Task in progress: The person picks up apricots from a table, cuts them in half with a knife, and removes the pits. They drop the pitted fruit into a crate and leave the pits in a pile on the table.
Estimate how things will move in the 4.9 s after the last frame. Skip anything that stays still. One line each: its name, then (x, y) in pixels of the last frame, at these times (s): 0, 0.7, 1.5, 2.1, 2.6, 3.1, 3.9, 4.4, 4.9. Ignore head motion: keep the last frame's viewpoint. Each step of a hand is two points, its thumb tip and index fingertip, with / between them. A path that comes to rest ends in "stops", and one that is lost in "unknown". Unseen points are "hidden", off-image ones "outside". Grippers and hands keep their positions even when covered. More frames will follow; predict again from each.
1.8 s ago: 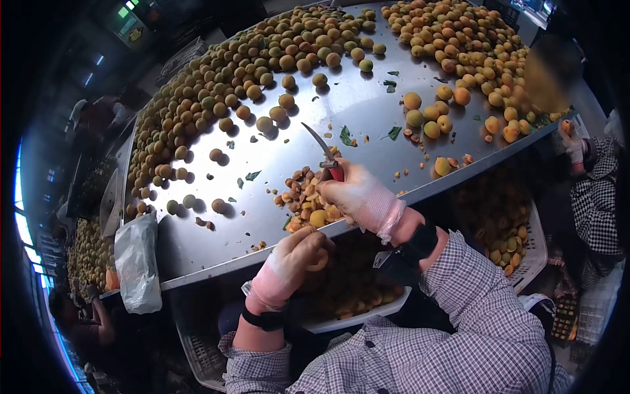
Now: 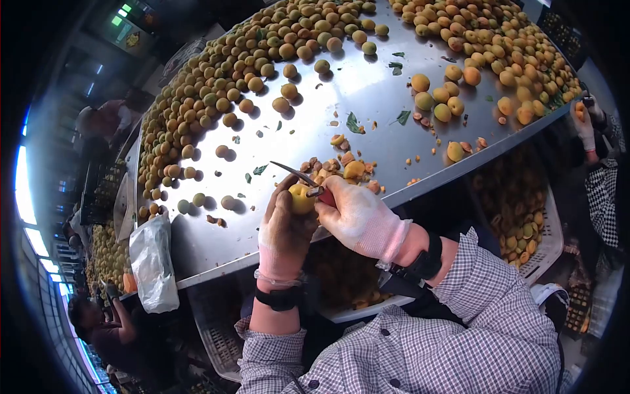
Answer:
red-handled curved knife: (311, 184) (311, 190) (308, 196) (303, 205) (305, 201) (306, 202) (305, 201) (304, 171) (290, 227)
yellow apricot: (301, 198) (303, 202) (289, 199) (283, 201) (289, 196) (290, 196) (289, 197) (295, 201) hidden
left hand: (288, 195)/(296, 176) (301, 201)/(303, 187) (273, 201)/(286, 183) (291, 209)/(257, 178) (286, 198)/(286, 179) (282, 195)/(293, 183) (280, 199)/(291, 182) (291, 202)/(291, 186) (325, 222)/(315, 206)
right hand: (318, 204)/(323, 195) (325, 207)/(327, 194) (323, 215)/(322, 203) (327, 221)/(328, 207) (319, 220)/(322, 207) (324, 221)/(327, 205) (322, 220)/(323, 205) (305, 194)/(308, 185) (298, 223)/(302, 214)

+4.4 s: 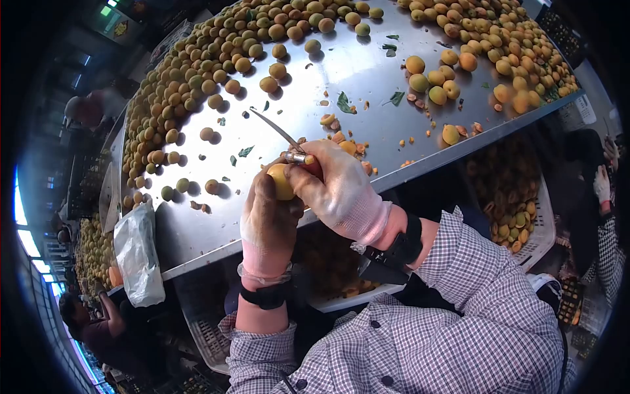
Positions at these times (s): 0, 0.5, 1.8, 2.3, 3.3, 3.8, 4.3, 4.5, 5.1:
red-handled curved knife: (292, 148) (278, 209) (316, 142) (347, 115) (291, 150) (347, 97) (339, 90) (320, 115) (281, 173)
yellow apricot: (282, 181) hidden hidden (302, 204) hidden hidden hidden hidden hidden
golden apricot: (269, 85) (269, 85) (269, 85) (269, 85) (269, 85) (269, 79) (266, 86) (258, 125) (275, 188)
left hand: (278, 181)/(279, 165) (316, 204)/(305, 186) (276, 183)/(305, 178) (270, 177)/(297, 182) (314, 238)/(318, 231) (272, 87)/(261, 89) (274, 87)/(270, 84) (251, 127)/(261, 110) (258, 191)/(279, 172)
right hand: (293, 173)/(297, 164) (286, 205)/(290, 194) (280, 146)/(288, 160) (320, 114)/(320, 132) (291, 166)/(301, 161) (331, 114)/(339, 114) (330, 110)/(339, 107) (314, 139)/(317, 137) (297, 196)/(302, 184)

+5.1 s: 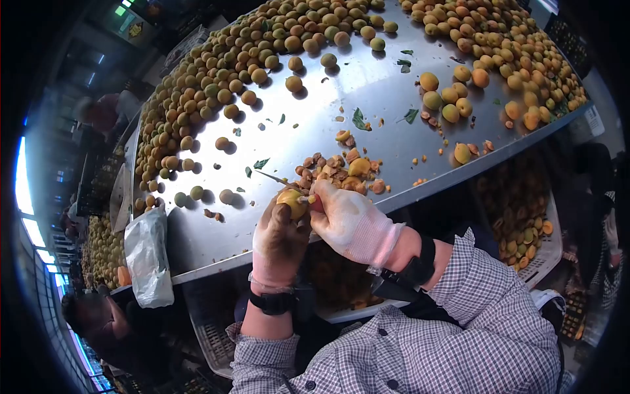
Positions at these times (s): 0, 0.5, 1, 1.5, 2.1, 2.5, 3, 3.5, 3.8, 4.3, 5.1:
red-handled curved knife: (297, 190) (306, 197) (312, 197) (309, 201) (305, 211) (301, 206) (305, 200) (305, 203) (305, 204) (308, 200) (292, 198)
golden apricot: (291, 204) (296, 209) (293, 212) (285, 206) (279, 211) (280, 207) (290, 202) (288, 202) (282, 200) (229, 198) hidden
left hand: (275, 207)/(295, 188) (276, 211)/(301, 194) (270, 217)/(302, 191) (266, 207)/(290, 192) (291, 219)/(253, 177) (266, 210)/(274, 179) (277, 203)/(296, 188) (283, 201)/(292, 188) (273, 201)/(291, 190) (216, 204)/(236, 191) (281, 203)/(305, 198)
right hand: (313, 212)/(318, 201) (322, 214)/(323, 199) (322, 233)/(317, 242) (330, 220)/(324, 204) (329, 219)/(328, 208) (328, 220)/(328, 208) (324, 222)/(325, 209) (323, 223)/(324, 211) (323, 222)/(326, 209) (325, 219)/(326, 207) (298, 209)/(312, 207)

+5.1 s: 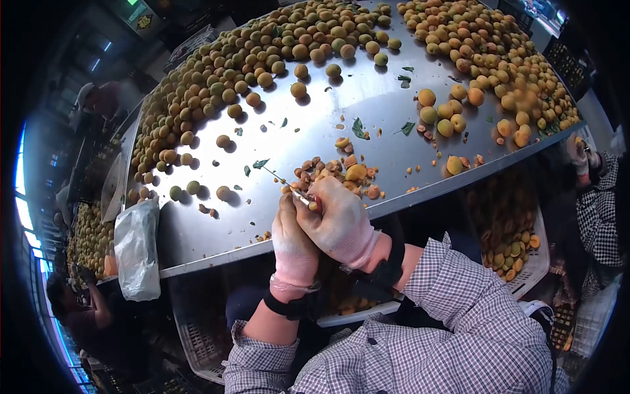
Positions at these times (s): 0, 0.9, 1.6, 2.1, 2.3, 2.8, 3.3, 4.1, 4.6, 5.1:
red-handled curved knife: (295, 192) (288, 275) (339, 147) (363, 134) (365, 135) (355, 136) (364, 149) (363, 129) (282, 217) (313, 161)
golden apricot: hidden hidden (290, 227) (313, 210) (313, 215) (314, 219) (315, 220) (298, 211) hidden hidden
left hand: (282, 198)/(306, 195) (303, 236)/(317, 231) (269, 202)/(298, 209) (298, 199)/(314, 190) (314, 205)/(315, 193) (327, 217)/(314, 198) (321, 211)/(315, 198) (302, 202)/(290, 191) (244, 205)/(290, 191) (340, 263)/(338, 260)
right hand: (299, 203)/(314, 202) (298, 264)/(301, 251) (310, 171)/(298, 181) (335, 139)/(333, 158) (336, 138)/(332, 153) (328, 140)/(327, 150) (341, 147)/(337, 165) (334, 131)/(334, 152) (287, 228)/(288, 214) (303, 179)/(313, 180)

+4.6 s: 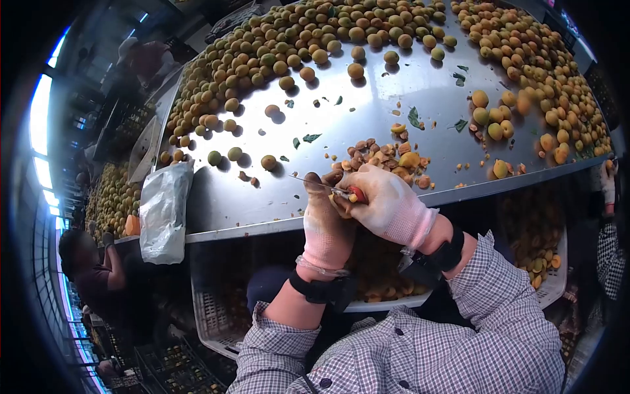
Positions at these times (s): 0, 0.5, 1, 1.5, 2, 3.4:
red-handled curved knife: (340, 191) (378, 140) (396, 129) (390, 132) (397, 126) (405, 121)
green apricot: (215, 158) (215, 158) (215, 158) (214, 153) (213, 136) hidden
left hand: (303, 174)/(349, 166) (392, 246)/(387, 244) (284, 167)/(277, 165) (235, 154)/(223, 152) (254, 114)/(243, 112) (375, 57)/(365, 54)
right hand: (344, 204)/(345, 189) (368, 155)/(374, 159) (387, 143)/(390, 139) (378, 149)/(383, 144) (382, 137)/(383, 130) (391, 128)/(399, 122)

